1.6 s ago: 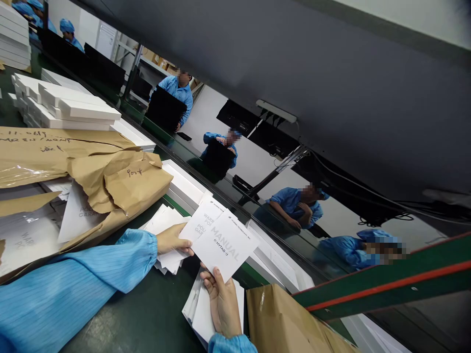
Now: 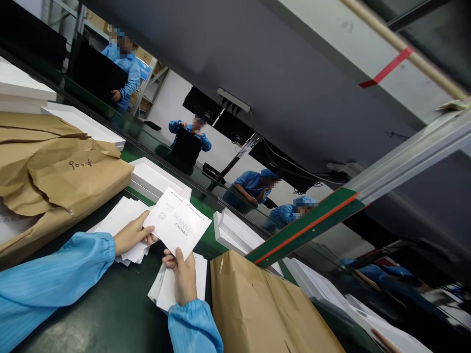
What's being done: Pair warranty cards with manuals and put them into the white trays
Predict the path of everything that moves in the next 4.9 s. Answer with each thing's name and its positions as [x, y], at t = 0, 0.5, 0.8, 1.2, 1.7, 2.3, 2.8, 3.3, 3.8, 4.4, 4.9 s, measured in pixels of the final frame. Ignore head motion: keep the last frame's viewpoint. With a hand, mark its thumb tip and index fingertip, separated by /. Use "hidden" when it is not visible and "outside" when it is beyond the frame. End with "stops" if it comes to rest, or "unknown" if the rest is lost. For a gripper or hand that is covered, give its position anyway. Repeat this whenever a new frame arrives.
white warranty card: [164, 211] [162, 196] [160, 188] [159, 180] [159, 180] [159, 180] hidden hidden hidden hidden hidden
white manual booklet: [183, 229] [184, 230] [182, 229] [179, 229] [191, 203] [184, 194] [180, 197] [180, 197] [180, 197] hidden hidden
white warranty card: hidden [143, 226] [143, 226] [143, 226] [143, 226] [148, 218] [155, 198] [154, 222] [153, 216] [155, 208] [160, 214]
white manual booklet: hidden hidden hidden hidden [177, 258] [177, 258] [179, 275] [182, 272] [165, 222] [174, 223] [182, 222]

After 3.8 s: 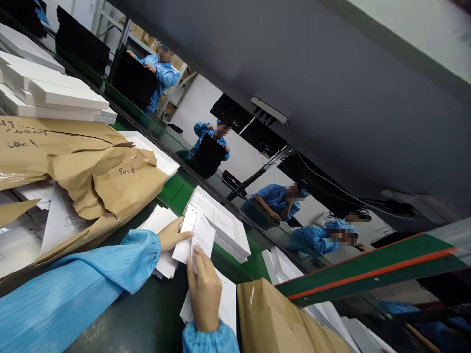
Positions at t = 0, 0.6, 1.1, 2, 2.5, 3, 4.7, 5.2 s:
white manual booklet: [203, 243] [208, 243] [216, 243] hidden hidden [214, 242] [233, 246] [225, 245]
left hand: [194, 233]/[193, 224] [193, 231]/[195, 218] [196, 246]/[199, 234] unknown
right hand: [191, 261]/[189, 250] [212, 258]/[210, 247] [212, 261]/[213, 250] unknown

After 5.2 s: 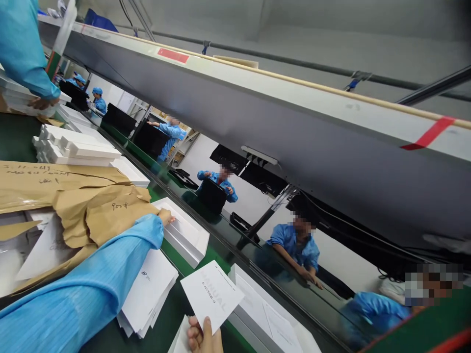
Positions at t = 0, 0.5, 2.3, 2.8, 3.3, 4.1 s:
white manual booklet: [212, 294] [208, 292] [203, 291] [212, 253] [206, 252] [217, 266]
white warranty card: [149, 286] [149, 286] [149, 286] [149, 286] [149, 286] [149, 269]
right hand: [203, 314]/[200, 315] [202, 313]/[198, 310] [203, 310]/[201, 312] [222, 261]/[224, 267] [210, 260]/[211, 262] [167, 318]/[169, 303]

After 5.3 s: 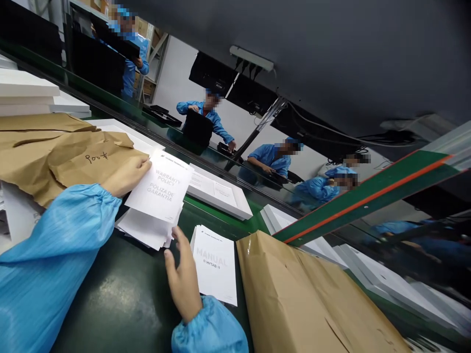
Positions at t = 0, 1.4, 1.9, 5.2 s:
white manual booklet: [215, 265] [210, 253] [188, 207] hidden
right hand: [173, 250]/[177, 229] [214, 265]/[214, 273] [191, 224]/[183, 217] unknown

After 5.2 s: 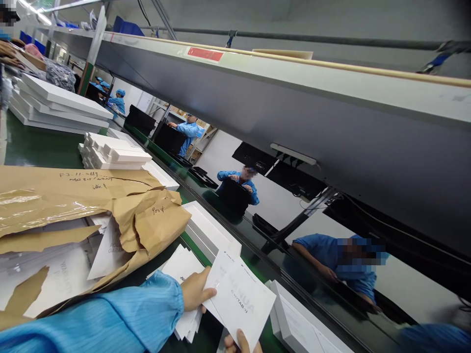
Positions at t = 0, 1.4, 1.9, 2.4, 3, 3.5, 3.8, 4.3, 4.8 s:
white warranty card: [221, 279] [227, 250] [225, 245] [224, 240] [224, 240] [224, 240] hidden hidden hidden
white manual booklet: hidden [258, 310] [255, 310] [255, 313] [250, 269] [258, 279] stops
white warranty card: hidden [191, 292] [191, 292] [191, 292] [191, 292] [191, 292] [191, 292] [196, 281] [196, 281]
left hand: [216, 292]/[218, 280] [211, 251]/[212, 247] unknown

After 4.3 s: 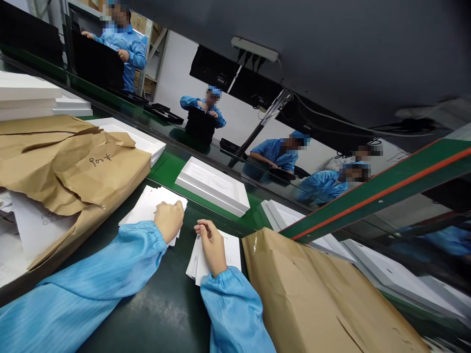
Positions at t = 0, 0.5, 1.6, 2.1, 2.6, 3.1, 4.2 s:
white warranty card: [168, 208] [167, 208] [204, 196] [190, 187] [184, 193] stops
white manual booklet: [222, 258] [222, 258] [222, 258] [217, 257] [236, 204] [197, 200] [210, 202]
left hand: [178, 214]/[175, 210] [175, 204]/[169, 202] [187, 204]/[190, 201] [181, 197]/[184, 192] [180, 204]/[184, 194] [187, 207]/[189, 193] [189, 210]/[190, 194]
right hand: [202, 225]/[198, 222] [202, 226]/[197, 223] [215, 221]/[215, 221] [205, 284]/[210, 267] [239, 222]/[235, 211] [191, 222]/[190, 205] [211, 219]/[209, 216]

